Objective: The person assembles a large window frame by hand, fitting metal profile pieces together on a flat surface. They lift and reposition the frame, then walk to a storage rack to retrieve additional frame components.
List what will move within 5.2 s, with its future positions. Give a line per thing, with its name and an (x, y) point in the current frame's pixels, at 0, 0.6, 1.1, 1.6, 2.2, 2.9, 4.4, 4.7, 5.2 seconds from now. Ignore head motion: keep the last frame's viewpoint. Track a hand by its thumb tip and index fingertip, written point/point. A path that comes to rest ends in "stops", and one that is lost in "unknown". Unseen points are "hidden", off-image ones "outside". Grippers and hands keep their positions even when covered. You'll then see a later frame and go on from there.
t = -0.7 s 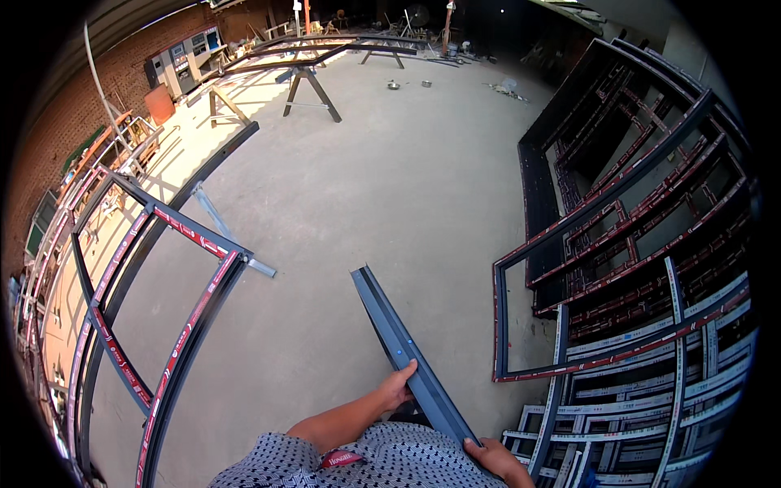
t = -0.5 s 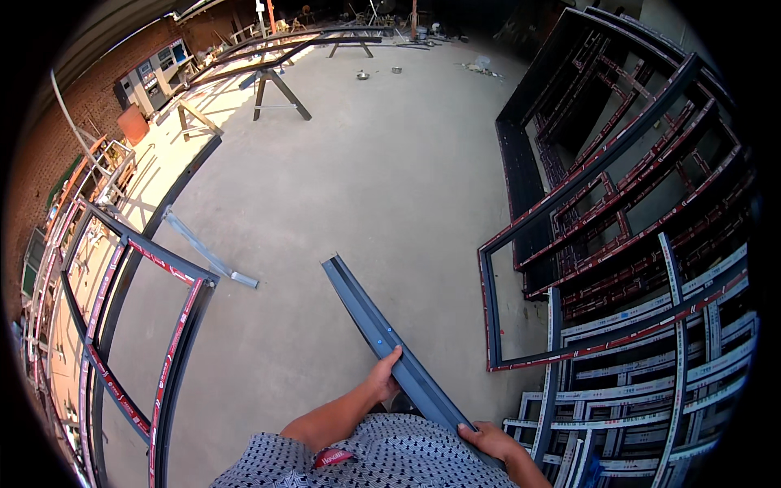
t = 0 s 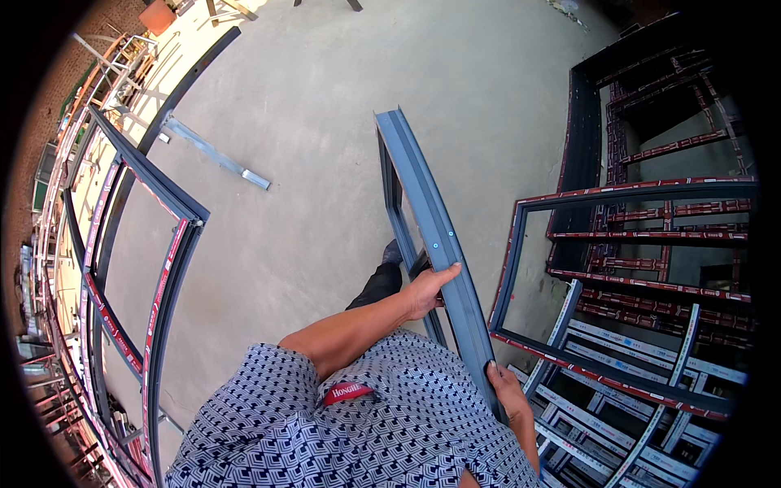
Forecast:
dark gray metal window frame: (437, 250) (509, 143) (524, 78) (517, 51) (539, 43) (548, 32) (558, 2) outside outside
left hand: (460, 264)/(463, 275) (550, 153)/(548, 166) (554, 107)/(553, 120) (539, 68)/(538, 87) (448, 39)/(445, 44) (459, 24)/(459, 22) outside outside outside
right hand: (490, 363)/(482, 374) (558, 263)/(543, 287) (559, 115)/(548, 132) (544, 74)/(539, 95) (551, 54)/(545, 68) (557, 34)/(554, 48) outside/(560, 8) outside/(558, 0) outside

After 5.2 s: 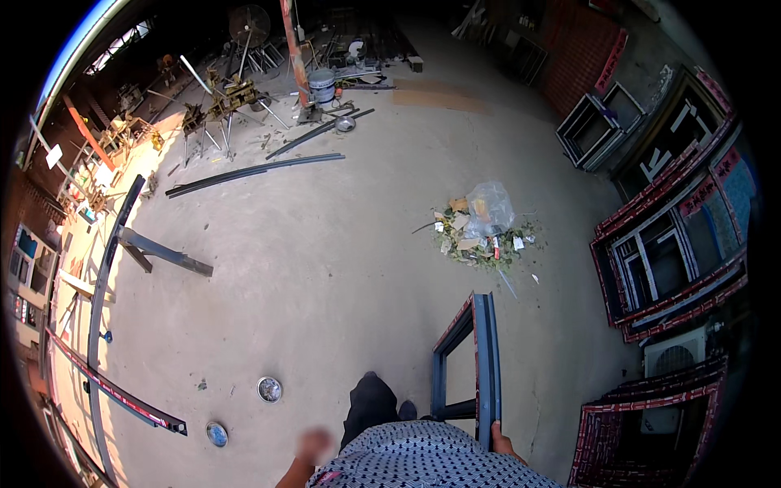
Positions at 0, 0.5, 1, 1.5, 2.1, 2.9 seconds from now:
dark gray metal window frame: (473, 372) (458, 263) (430, 164) (425, 112) (437, 97) (442, 71)
left hand: (331, 440)/(327, 439) (314, 271)/(315, 275) (321, 220)/(318, 222) (334, 165)/(332, 164) (358, 81)/(360, 84) (377, 74)/(378, 77)
right hand: (495, 418)/(492, 438) (480, 305)/(482, 330) (449, 177)/(456, 204) (434, 110)/(443, 131) (445, 102)/(451, 118) (450, 67)/(452, 81)

